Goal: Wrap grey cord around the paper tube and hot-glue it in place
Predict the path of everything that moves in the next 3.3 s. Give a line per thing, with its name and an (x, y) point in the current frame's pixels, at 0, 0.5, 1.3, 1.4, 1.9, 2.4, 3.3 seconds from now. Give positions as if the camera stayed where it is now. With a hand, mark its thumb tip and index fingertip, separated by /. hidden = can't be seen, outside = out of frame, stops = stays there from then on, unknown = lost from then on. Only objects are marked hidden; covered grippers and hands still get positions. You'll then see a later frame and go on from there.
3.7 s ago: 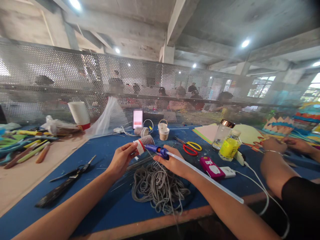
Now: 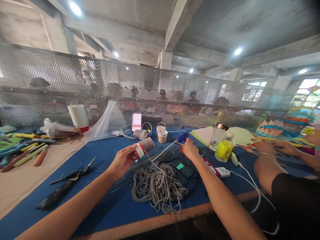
cord-wrapped red and white paper tube: (145, 147) (147, 148) (148, 148) (148, 149) (147, 149) (146, 150) (149, 153)
blue hot glue gun with glue stick: (183, 138) (179, 144) stops
left hand: (137, 146)/(140, 146) (141, 150)/(141, 149) (143, 150)/(144, 150) (143, 150)/(144, 150) (143, 151)/(144, 150) (143, 150)/(144, 150) (146, 154)/(146, 155)
right hand: (183, 144)/(186, 140) (184, 148)/(184, 146) (152, 158)/(151, 160) (153, 157)/(152, 158) (151, 152)/(150, 153) (149, 149)/(147, 148) (150, 146)/(149, 146)

